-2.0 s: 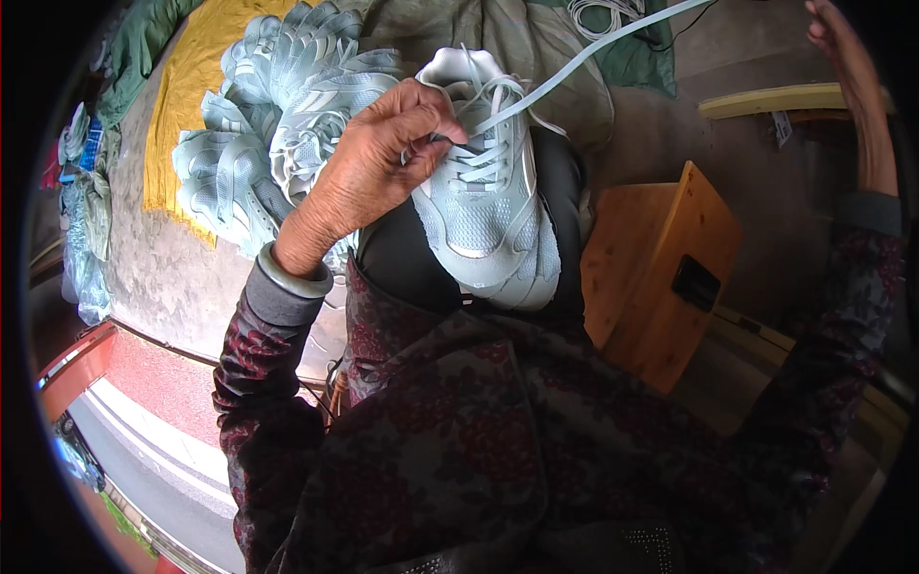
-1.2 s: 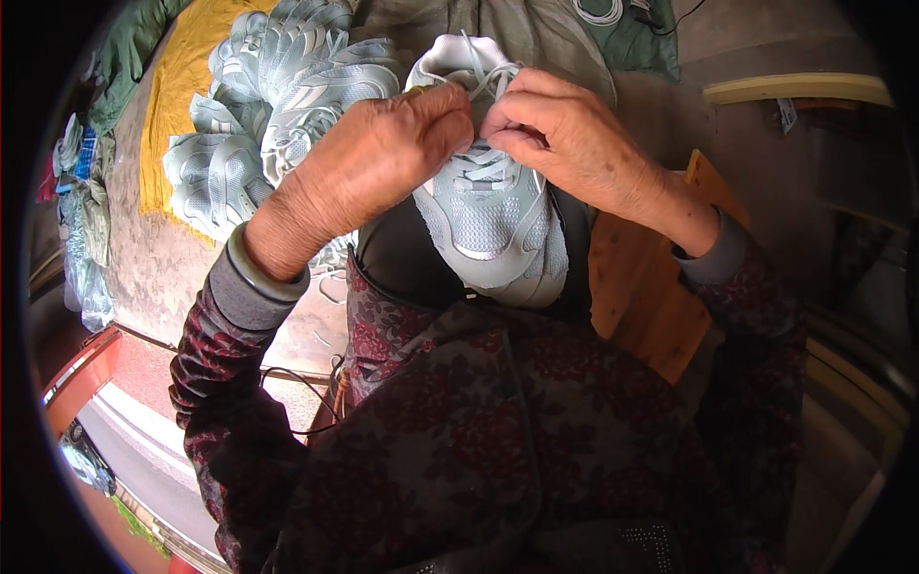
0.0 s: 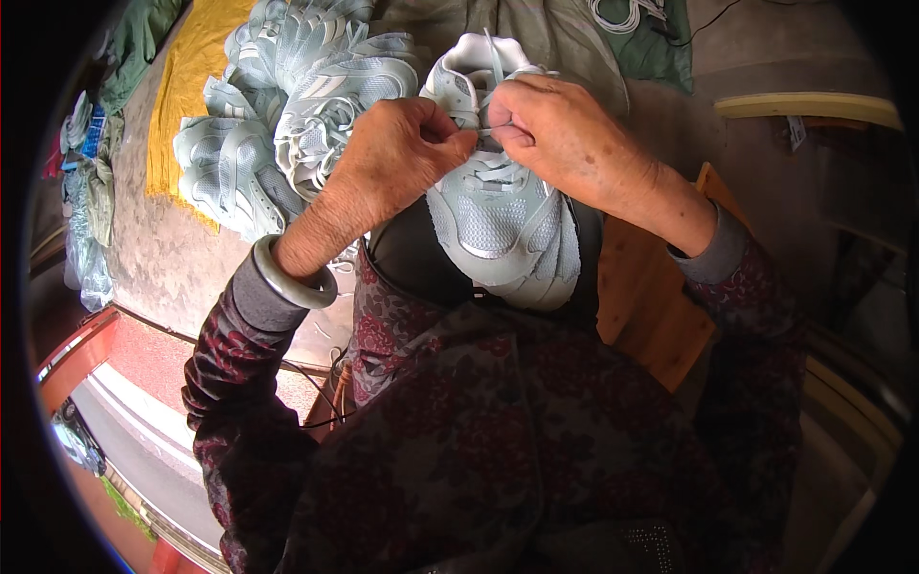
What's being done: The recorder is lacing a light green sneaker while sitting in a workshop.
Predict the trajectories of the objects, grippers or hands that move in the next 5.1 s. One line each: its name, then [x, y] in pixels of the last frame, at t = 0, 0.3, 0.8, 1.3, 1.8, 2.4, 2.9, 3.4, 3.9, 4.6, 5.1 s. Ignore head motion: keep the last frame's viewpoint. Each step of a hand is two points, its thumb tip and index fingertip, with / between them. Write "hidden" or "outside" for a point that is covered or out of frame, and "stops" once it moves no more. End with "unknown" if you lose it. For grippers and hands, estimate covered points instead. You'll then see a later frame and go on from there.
light green sneaker upper: [492, 178] [498, 174] [507, 173] [509, 172] [516, 170] [510, 160] [510, 160] [510, 157] [496, 162] stops
light green flat shoelace: [482, 133] [489, 139] [506, 132] [506, 126] [527, 110] [631, 75] [598, 30] [310, 103] [427, 156] [485, 110] [480, 118]
left hand: [471, 142]/[441, 147] [468, 138]/[458, 146] [476, 134]/[480, 148] [480, 138]/[468, 145] [485, 150]/[474, 154] [561, 88]/[563, 71] unknown
right hand: [501, 130]/[515, 123] [504, 116]/[516, 115] [522, 110]/[520, 105] [527, 106]/[512, 100] [557, 79]/[549, 79] [777, 62]/[778, 77] [771, 83]/[761, 87] [496, 95]/[492, 86] [487, 107]/[482, 94] [480, 87]/[468, 76] [476, 88]/[458, 78]

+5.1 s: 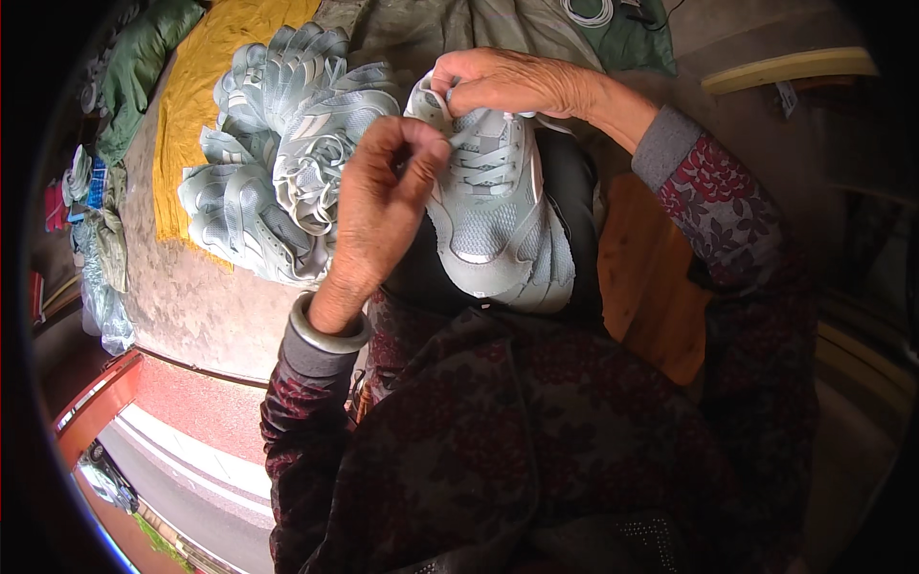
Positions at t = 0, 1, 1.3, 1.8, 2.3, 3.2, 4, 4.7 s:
light green sneaker upper: [481, 178] [488, 184] [493, 186] [496, 190] [503, 185] [508, 187] [497, 187] [495, 189]
light green flat shoelace: [457, 141] [474, 157] [481, 162] [489, 165] [497, 160] stops
left hand: [446, 152]/[442, 148] [458, 147]/[457, 137] [472, 160]/[469, 152] [485, 164]/[480, 156] [486, 155]/[482, 154] [483, 157]/[483, 155] [485, 153]/[486, 151] [484, 165]/[481, 161]
right hand: [450, 111]/[435, 103] [453, 119]/[442, 110] [459, 121]/[444, 112] [458, 125]/[440, 114] [528, 105]/[536, 89] [518, 162]/[527, 152] [517, 158]/[511, 153] [513, 159]/[508, 155]

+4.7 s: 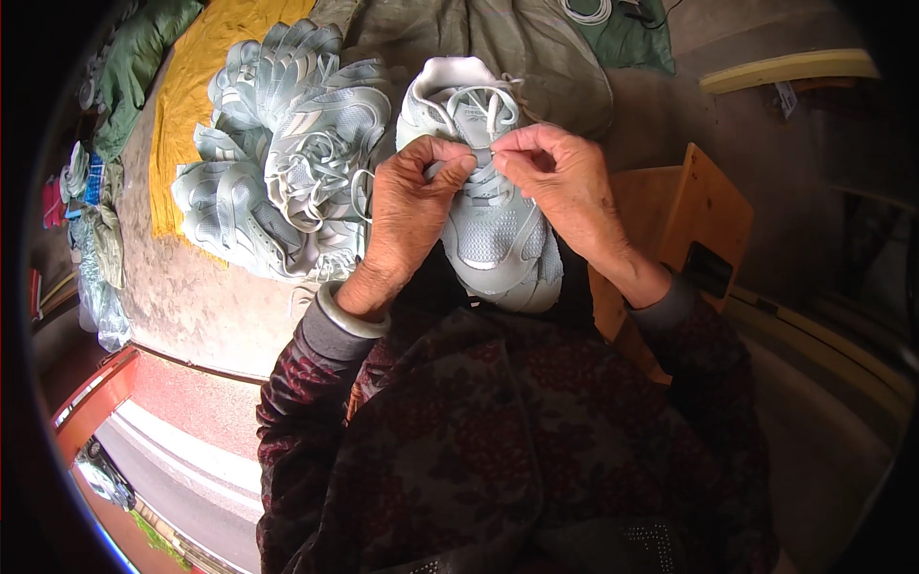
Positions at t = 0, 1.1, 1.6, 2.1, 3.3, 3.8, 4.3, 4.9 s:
light green flat shoelace: [484, 152] [563, 126] [571, 124] [571, 129] [564, 132] [564, 133] [552, 139] [527, 142]
left hand: [472, 162]/[469, 158] [416, 194]/[404, 162] [399, 162]/[396, 144] [407, 161]/[405, 149] [376, 117]/[376, 99] [401, 95]/[400, 84] [371, 152]/[375, 119] [426, 122]/[439, 133]
right hand: [501, 156]/[497, 152] [801, 88]/[802, 85] [808, 84]/[803, 70] [801, 93]/[795, 77] [793, 93]/[785, 75] [784, 92]/[779, 78] [754, 90]/[752, 79] [591, 105]/[581, 104]

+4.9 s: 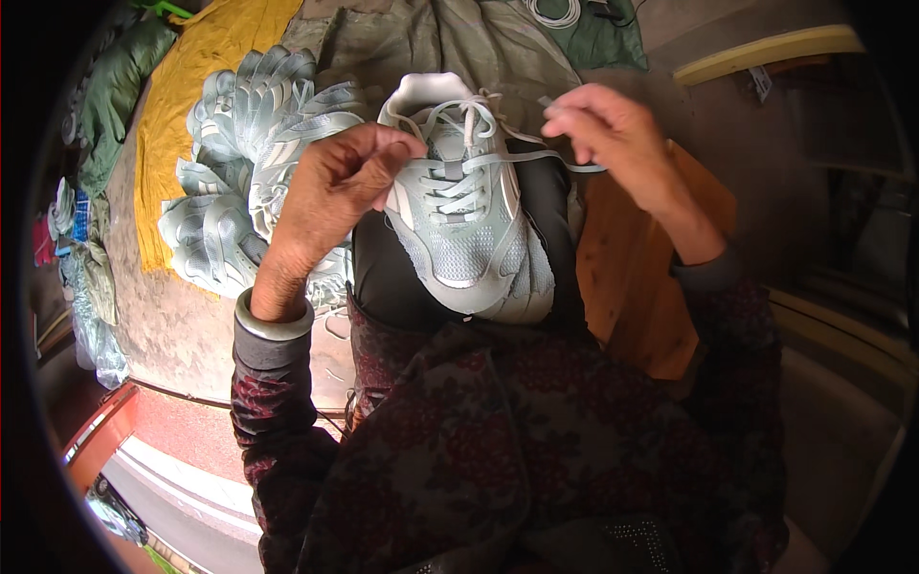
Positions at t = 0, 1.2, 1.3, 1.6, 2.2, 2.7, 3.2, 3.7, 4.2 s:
light green flat shoelace: [503, 158] [480, 153] [481, 152] [477, 151] [473, 159] stops
left hand: [403, 147]/[416, 156] [461, 157]/[468, 139] [461, 156]/[467, 139] [464, 159]/[466, 147] [451, 163]/[454, 151] [449, 164]/[451, 150] [446, 164]/[451, 149] [443, 168]/[447, 149] [443, 159]/[450, 145]
right hand: [563, 115]/[554, 114] [492, 156]/[511, 161] [493, 155]/[513, 160] [482, 147]/[480, 109] [465, 121]/[465, 112] [475, 130]/[482, 150] [459, 105]/[465, 107] [457, 116]/[463, 123] [461, 126]/[465, 114]

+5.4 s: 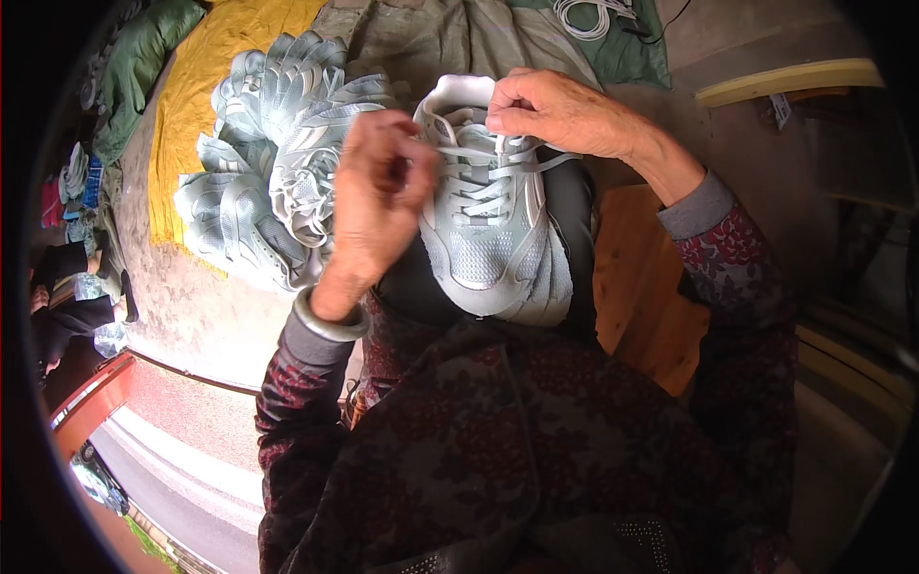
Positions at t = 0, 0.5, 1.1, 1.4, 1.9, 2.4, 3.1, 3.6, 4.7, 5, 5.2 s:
light green flat shoelace: [481, 155] [475, 170] [482, 154] [474, 153] [461, 146] [453, 120] [483, 130] [482, 141] [500, 154] [475, 153] [448, 157]
left hand: [425, 162]/[424, 160] [426, 180]/[417, 181] [462, 159]/[460, 157] [453, 144]/[447, 142] [425, 144]/[426, 135] [414, 111]/[436, 121] [457, 120]/[473, 119] [438, 111]/[448, 129] [422, 122]/[421, 140] [324, 133]/[328, 146] [250, 167]/[255, 184]
right hand: [492, 130]/[503, 129] [486, 117]/[481, 124] [502, 154]/[498, 158] [499, 177]/[496, 167] [488, 148]/[495, 148] [476, 113]/[491, 123] [449, 85]/[466, 87] [532, 144]/[535, 145] [585, 138]/[565, 126] [586, 140]/[567, 128] [567, 135]/[544, 131]

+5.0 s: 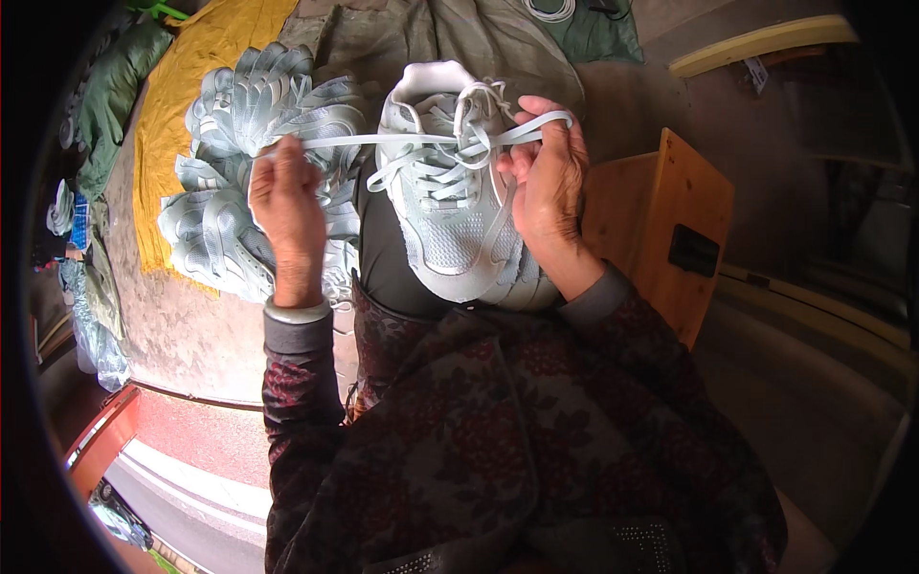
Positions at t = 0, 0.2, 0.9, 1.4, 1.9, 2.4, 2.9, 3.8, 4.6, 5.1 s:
light green flat shoelace: [438, 141] [412, 148] [442, 147] [427, 152] [416, 149] [424, 148] [407, 127] [397, 110] [421, 146] [420, 148]
left hand: [289, 141]/[294, 154] [222, 186]/[229, 201] [319, 162]/[311, 138] [384, 169]/[374, 160] [376, 149]/[370, 144] [379, 168]/[372, 155] [346, 124]/[344, 129] [355, 165]/[345, 169] [392, 132]/[392, 138] [394, 141]/[392, 149]
right hand: [550, 113]/[529, 104] [529, 111]/[505, 110] [548, 131]/[530, 95] [451, 112]/[444, 109] [440, 107]/[442, 109] [437, 103]/[434, 102] [396, 89]/[382, 80] [442, 91]/[458, 94] [440, 106]/[446, 102] [432, 119]/[432, 117]

